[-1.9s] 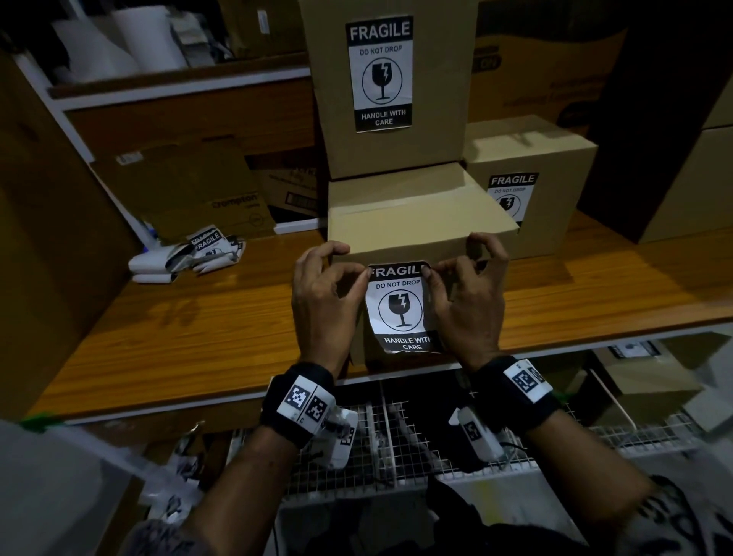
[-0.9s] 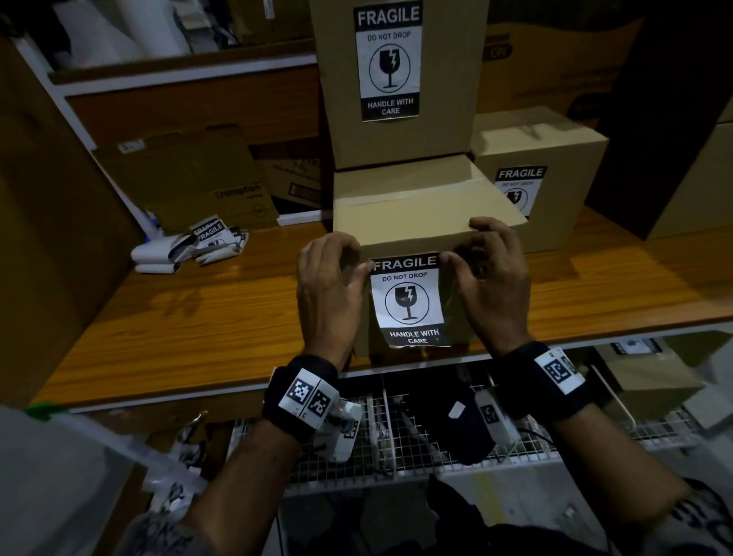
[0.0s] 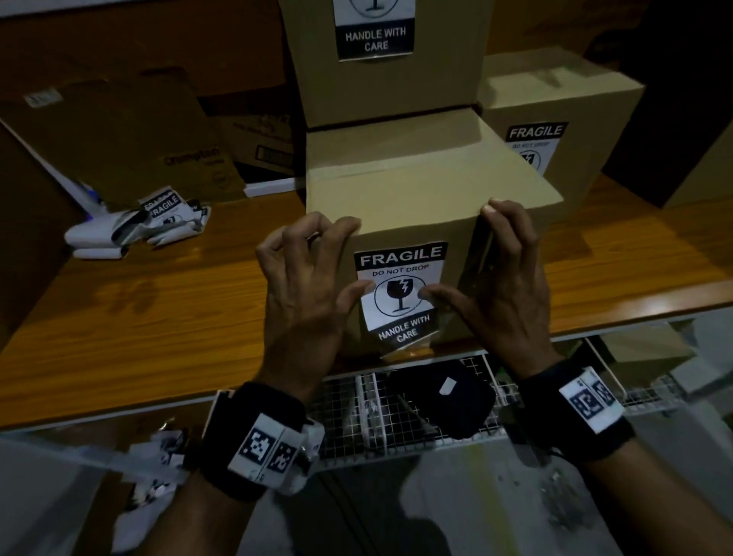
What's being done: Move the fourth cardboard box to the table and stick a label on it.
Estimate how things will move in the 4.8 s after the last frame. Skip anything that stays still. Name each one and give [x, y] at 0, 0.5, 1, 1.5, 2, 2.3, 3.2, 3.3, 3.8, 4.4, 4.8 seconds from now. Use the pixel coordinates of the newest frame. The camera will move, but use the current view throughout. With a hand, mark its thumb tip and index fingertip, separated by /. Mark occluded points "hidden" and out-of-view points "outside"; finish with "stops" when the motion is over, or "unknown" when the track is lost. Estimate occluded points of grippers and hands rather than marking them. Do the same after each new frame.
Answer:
black and white FRAGILE label: [400, 293] [401, 300] [402, 306] [401, 292] [398, 307] [398, 317] [412, 307] [414, 309] [399, 296] [391, 288] [395, 285]

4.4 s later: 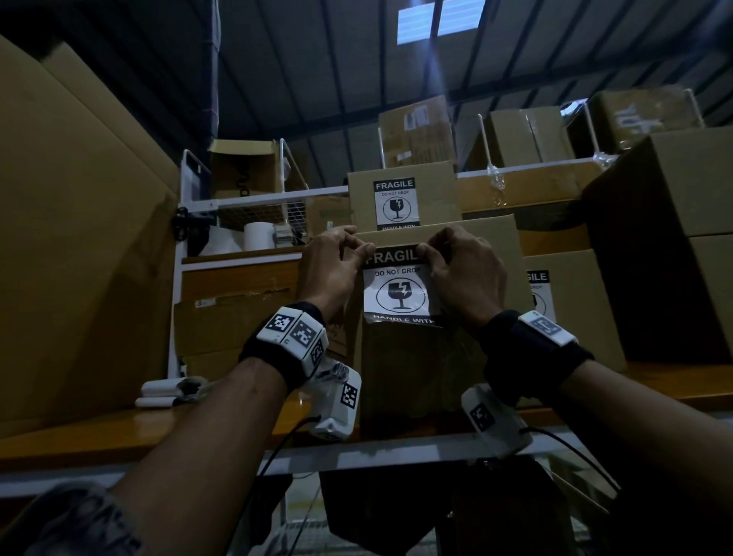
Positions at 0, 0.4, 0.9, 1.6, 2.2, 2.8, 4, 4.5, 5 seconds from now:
left hand: [370, 247]/[365, 249] [372, 247]/[366, 248] [377, 248]/[364, 239] [369, 264]/[380, 248] [381, 328]/[384, 251] [378, 346]/[380, 253] [370, 275]/[372, 226] [369, 250]/[369, 227] [374, 245]/[368, 230]
right hand: [421, 246]/[427, 247] [423, 244]/[430, 249] [422, 244]/[435, 245] [419, 259]/[440, 247] [428, 305]/[438, 252] [415, 359]/[448, 250] [410, 317]/[420, 254] [412, 316]/[429, 249] [430, 325]/[435, 275]

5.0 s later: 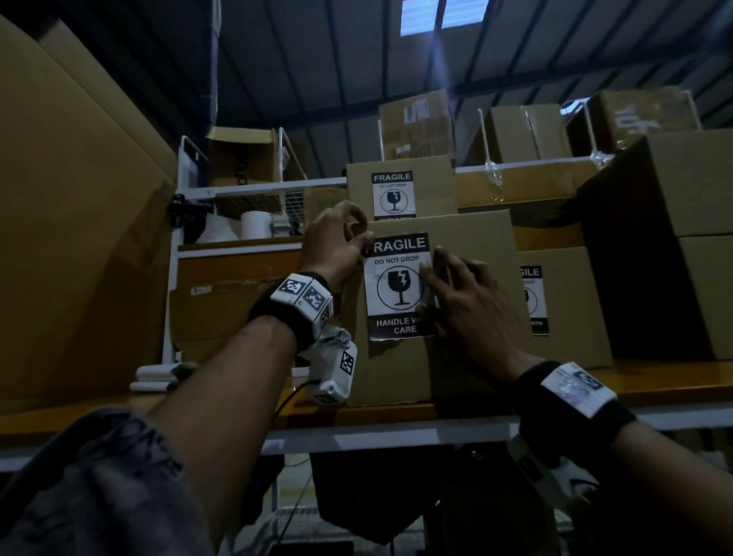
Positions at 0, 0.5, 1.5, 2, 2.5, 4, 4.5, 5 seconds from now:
left hand: [370, 235]/[365, 220] [378, 272]/[367, 224] [364, 271]/[367, 215] [361, 305]/[363, 225] [351, 308]/[366, 245] [364, 324]/[371, 244] [362, 327]/[365, 240] [361, 332]/[367, 239]
right hand: [422, 315]/[429, 266] [397, 333]/[431, 264] [402, 302]/[430, 235] [425, 314]/[443, 244] [380, 324]/[434, 260] [421, 297]/[429, 249] [397, 322]/[408, 261] [393, 391]/[386, 344]

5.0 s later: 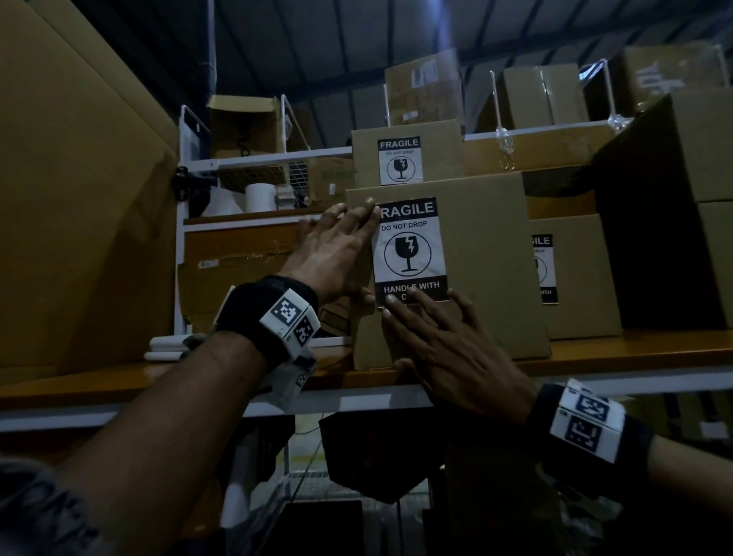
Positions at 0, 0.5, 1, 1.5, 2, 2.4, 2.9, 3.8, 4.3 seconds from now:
left hand: [368, 298]/[374, 205] [365, 308]/[374, 207] [363, 317]/[374, 211] [361, 321]/[374, 212] [360, 320]/[373, 212] [360, 321]/[372, 211] [361, 318]/[375, 210] stops
right hand: [401, 355]/[394, 310] [416, 339]/[406, 291] [388, 295]/[418, 294] [377, 303]/[415, 291] [379, 290]/[418, 285] [380, 298]/[418, 284] [407, 302]/[419, 275] [419, 269]/[453, 200] [393, 254]/[396, 196]

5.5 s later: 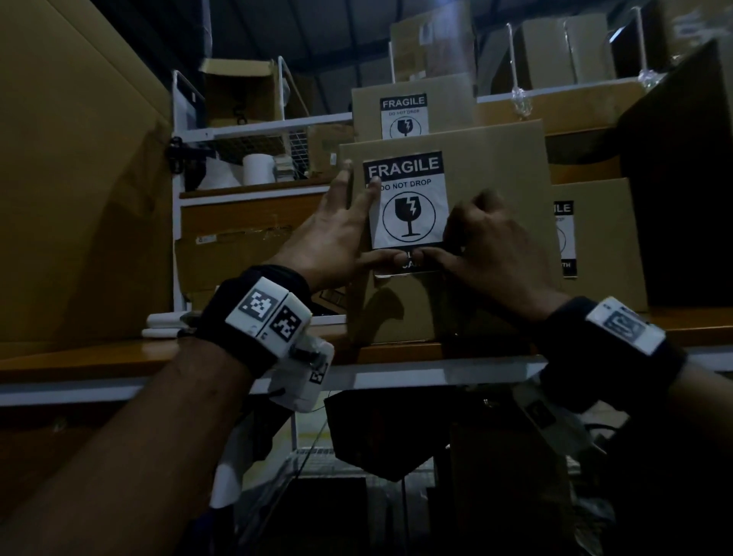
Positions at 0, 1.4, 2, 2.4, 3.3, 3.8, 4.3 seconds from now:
black and white FRAGILE label: [408, 213] [408, 210] [408, 210] [408, 210] [404, 193] [407, 209] [405, 200]
left hand: [398, 261]/[374, 175] [351, 171]/[340, 128] [360, 134]/[365, 126] [339, 133]/[357, 127] [363, 135]/[359, 139] [356, 135]/[361, 139] [353, 133]/[360, 135]
right hand: [415, 255]/[446, 241] [445, 162]/[471, 128] [432, 143]/[443, 141] [457, 178]/[451, 133] [441, 130]/[460, 141] [441, 165]/[448, 156] [433, 166]/[442, 146]

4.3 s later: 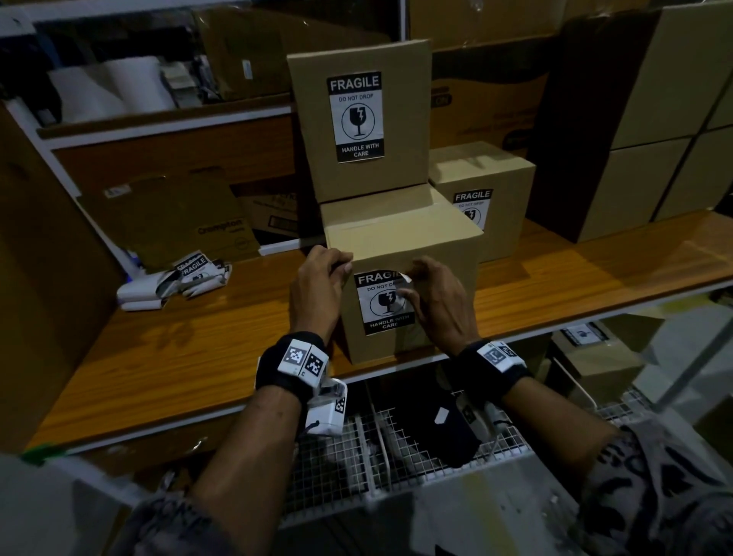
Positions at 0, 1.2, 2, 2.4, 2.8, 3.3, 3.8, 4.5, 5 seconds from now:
black and white FRAGILE label: [386, 302] [413, 344] [409, 327] [406, 323] [404, 314] [404, 310] [404, 307] [402, 304] [396, 303]
left hand: [347, 264]/[349, 256] [360, 275]/[351, 246] [377, 301]/[378, 296] [376, 297]/[369, 293] [379, 293]/[370, 291] [378, 288]/[370, 288] [378, 284]/[369, 285] [376, 283]/[367, 282] [368, 280]/[362, 280]
right hand: [407, 288]/[414, 269] [439, 304]/[441, 295] [426, 291]/[426, 292] [422, 285]/[427, 278] [423, 282]/[432, 281] [423, 279]/[432, 281] [424, 276]/[433, 277] [421, 270]/[429, 271] [416, 269]/[424, 268]

